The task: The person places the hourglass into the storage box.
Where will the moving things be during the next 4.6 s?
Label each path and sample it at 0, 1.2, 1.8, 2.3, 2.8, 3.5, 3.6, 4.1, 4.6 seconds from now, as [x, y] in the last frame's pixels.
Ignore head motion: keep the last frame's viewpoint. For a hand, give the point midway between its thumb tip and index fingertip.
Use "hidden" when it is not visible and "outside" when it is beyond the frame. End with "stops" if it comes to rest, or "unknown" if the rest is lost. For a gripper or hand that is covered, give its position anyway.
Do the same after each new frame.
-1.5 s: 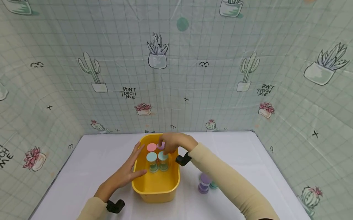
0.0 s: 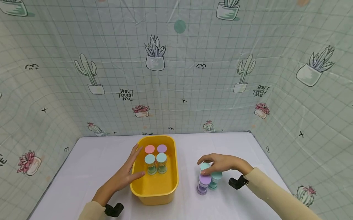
mint green hourglass: [204, 170] [205, 169] [203, 163] [200, 159] [194, 150] [167, 148] [163, 152] [152, 168] [151, 174]
right hand: [201, 167] [203, 169] [201, 162] [199, 156] [191, 147] [165, 146] [160, 150] [150, 167] [149, 173]

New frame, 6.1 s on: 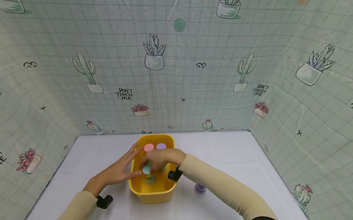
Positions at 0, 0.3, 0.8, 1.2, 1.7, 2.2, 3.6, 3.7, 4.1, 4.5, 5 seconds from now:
mint green hourglass: [213, 179] [213, 179] [213, 179] [213, 179] [213, 179] [213, 177] [200, 155] [195, 153] [187, 146] [175, 144] [162, 157]
right hand: [147, 171] [147, 167] [167, 153] [189, 156] [208, 167] [210, 173] [198, 151] [193, 148] [184, 141] [173, 140] [161, 154]

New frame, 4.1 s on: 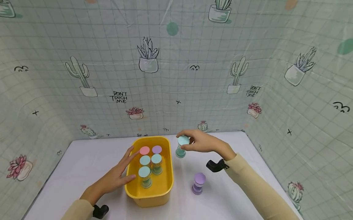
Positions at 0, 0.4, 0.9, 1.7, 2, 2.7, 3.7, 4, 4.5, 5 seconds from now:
mint green hourglass: [183, 147] [171, 145] [158, 159] [155, 171] [154, 173] [155, 175] stops
right hand: [180, 142] [168, 142] [157, 156] [153, 170] [154, 173] [157, 175] [161, 157] [182, 154] [194, 172] [197, 183]

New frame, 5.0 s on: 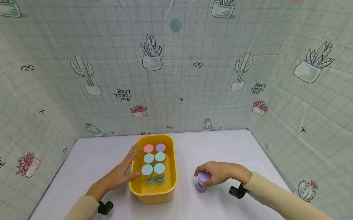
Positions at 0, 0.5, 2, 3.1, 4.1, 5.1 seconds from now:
purple hourglass: [202, 182] [203, 181] [166, 155] [152, 176] [153, 184] [153, 181]
right hand: [200, 181] [202, 180] [163, 153] [152, 177] [155, 186] [156, 179]

